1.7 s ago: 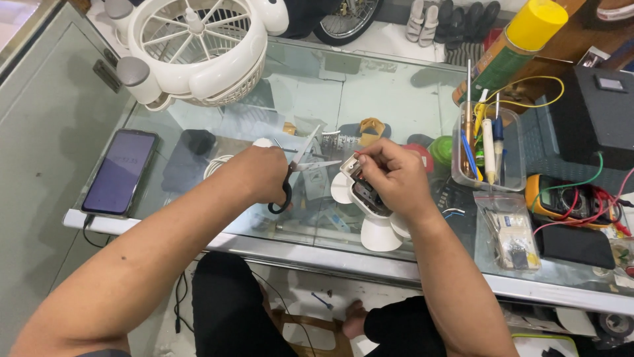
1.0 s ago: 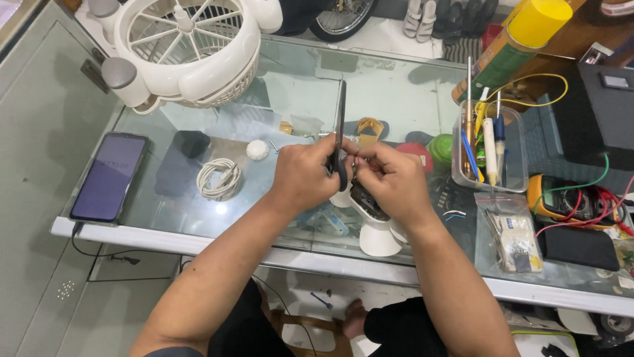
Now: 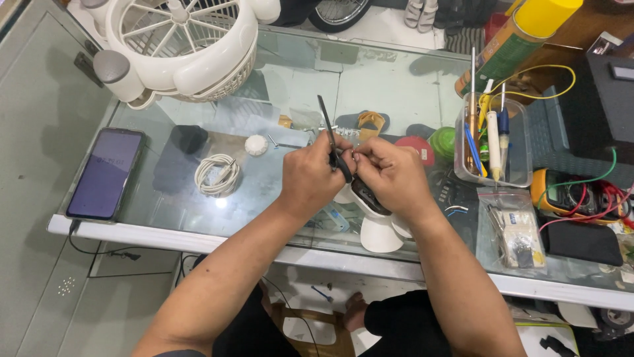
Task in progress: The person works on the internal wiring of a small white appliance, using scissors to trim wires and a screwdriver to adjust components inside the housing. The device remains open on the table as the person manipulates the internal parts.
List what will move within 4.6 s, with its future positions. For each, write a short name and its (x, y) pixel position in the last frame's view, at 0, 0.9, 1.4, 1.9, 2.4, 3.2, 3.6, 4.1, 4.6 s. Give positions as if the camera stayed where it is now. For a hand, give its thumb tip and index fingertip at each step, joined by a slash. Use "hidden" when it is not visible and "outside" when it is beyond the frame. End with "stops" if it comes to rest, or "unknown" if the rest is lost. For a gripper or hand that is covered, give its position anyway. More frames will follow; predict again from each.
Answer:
black-handled scissors: (333, 151) (318, 138) (346, 176) (347, 171) (344, 165) (344, 156) (357, 154) (343, 156) (353, 172)
left hand: (347, 151)/(343, 151) (344, 155)/(328, 146) (350, 202)/(336, 197) (347, 198)/(335, 192) (344, 190)/(329, 181) (336, 134)/(341, 128) (362, 111)/(371, 131) (325, 152)/(333, 145) (355, 201)/(335, 204)

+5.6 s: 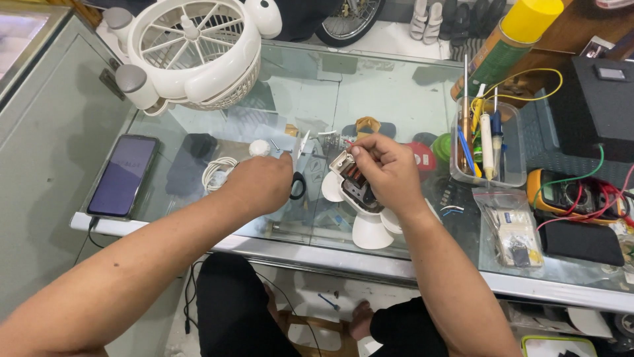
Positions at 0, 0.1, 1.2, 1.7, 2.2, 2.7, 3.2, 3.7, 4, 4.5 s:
left hand: (279, 179)/(276, 168) (284, 182)/(284, 166) (338, 147)/(338, 144) (338, 145)/(335, 145) (297, 132)/(299, 126) (331, 155)/(333, 147) (336, 147)/(332, 148) (332, 147)/(330, 145) (296, 124)/(295, 118) (269, 154)/(276, 154)
right hand: (357, 149)/(351, 150) (354, 149)/(349, 151) (348, 154)/(343, 154) (347, 151)/(340, 154) (347, 159)/(341, 159) (345, 159)/(340, 155) (347, 154)/(336, 152) (345, 154)/(335, 152) (346, 154)/(336, 149) (352, 148)/(346, 143)

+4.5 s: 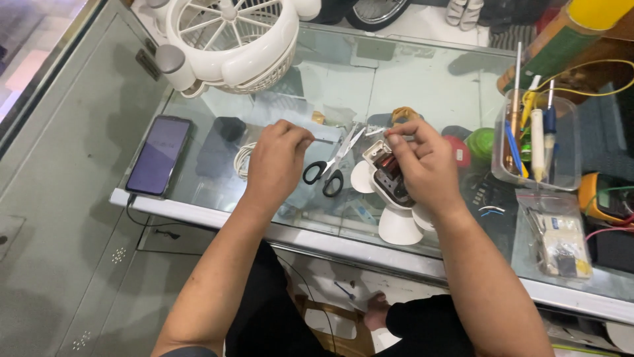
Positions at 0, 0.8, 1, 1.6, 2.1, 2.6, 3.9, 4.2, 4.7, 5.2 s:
black-handled scissors: (334, 162) (334, 162) (334, 162) (334, 162) (337, 163) (332, 156) (381, 150) (381, 148) (381, 147) (376, 159)
small white fan motor housing with blades and wires: (392, 186) (401, 185) (401, 184) (399, 185) (401, 188) (406, 189) (404, 190) stops
left hand: (305, 140)/(311, 140) (386, 151)/(391, 132) (395, 152)/(399, 144) (393, 150)/(395, 143) (334, 189)/(317, 170) (324, 178)/(309, 171) (356, 174)/(373, 141) (366, 124)/(388, 123) (373, 120)/(389, 126) (360, 183)/(357, 162)
right hand: (395, 139)/(387, 133) (427, 135)/(431, 116) (424, 135)/(437, 115) (395, 148)/(395, 140) (399, 145)/(392, 144) (404, 147)/(396, 141) (394, 153)/(389, 158) (392, 160)/(391, 163) (389, 163)/(391, 166) (387, 162)/(386, 160)

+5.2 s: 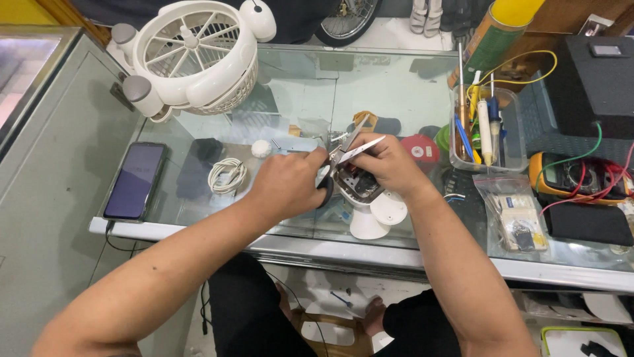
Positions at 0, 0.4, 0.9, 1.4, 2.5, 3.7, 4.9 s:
black-handled scissors: (335, 161) (340, 164) (336, 149) (342, 145) (339, 166) (294, 201) (294, 201)
left hand: (323, 184)/(319, 165) (340, 190)/(327, 181) (322, 132)/(336, 128) (342, 119)/(351, 127) (349, 189)/(330, 187) (333, 148)/(337, 143) (327, 144)/(324, 143)

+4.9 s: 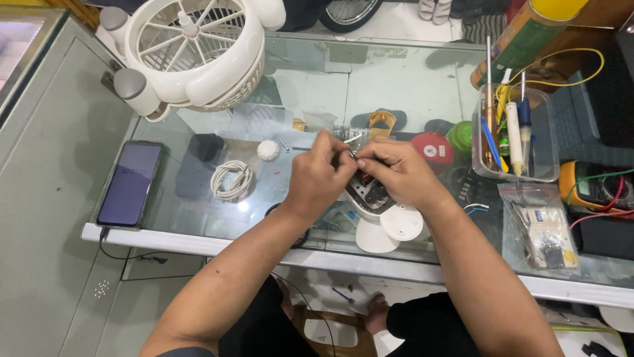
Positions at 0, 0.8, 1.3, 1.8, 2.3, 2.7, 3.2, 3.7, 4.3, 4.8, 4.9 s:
black-handled scissors: (302, 210) (302, 210) (302, 210) (302, 210) (302, 210) (302, 210) (302, 210) (306, 213) (278, 196) (327, 170) (332, 172)
left hand: (344, 151)/(341, 151) (345, 162)/(352, 150) (351, 159)/(355, 155) (351, 162)/(354, 158) (346, 168)/(345, 163) (345, 155)/(348, 173) (346, 152)/(344, 169) (302, 220)/(298, 204) (284, 239)/(286, 197) (320, 203)/(335, 179) (319, 201)/(333, 176)
right hand: (357, 162)/(353, 170) (353, 169)/(349, 169) (357, 165)/(350, 166) (359, 169)/(355, 170) (360, 169)/(354, 169) (364, 167)/(362, 168) (367, 166)/(366, 168) (367, 162)/(363, 158) (366, 167)/(366, 159) (376, 164)/(371, 163) (379, 161)/(372, 164)

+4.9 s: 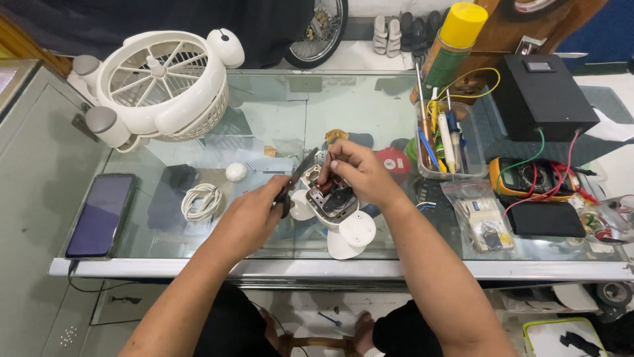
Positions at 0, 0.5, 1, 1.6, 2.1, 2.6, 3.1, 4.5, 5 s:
black-handled scissors: (292, 182) (296, 177) (308, 173) (310, 175) (311, 175) (312, 178) (238, 145) hidden hidden
left hand: (280, 206)/(291, 184) (287, 210)/(282, 181) (296, 203)/(288, 170) (303, 202)/(296, 173) (309, 203)/(299, 174) (318, 200)/(305, 187) (264, 165)/(258, 163) (304, 172)/(306, 158) (312, 165)/(311, 165)
right hand: (327, 165)/(322, 168) (323, 166)/(320, 162) (318, 177)/(314, 173) (318, 179)/(319, 174) (317, 179)/(319, 172) (312, 175)/(318, 177) (317, 173)/(319, 174) stops

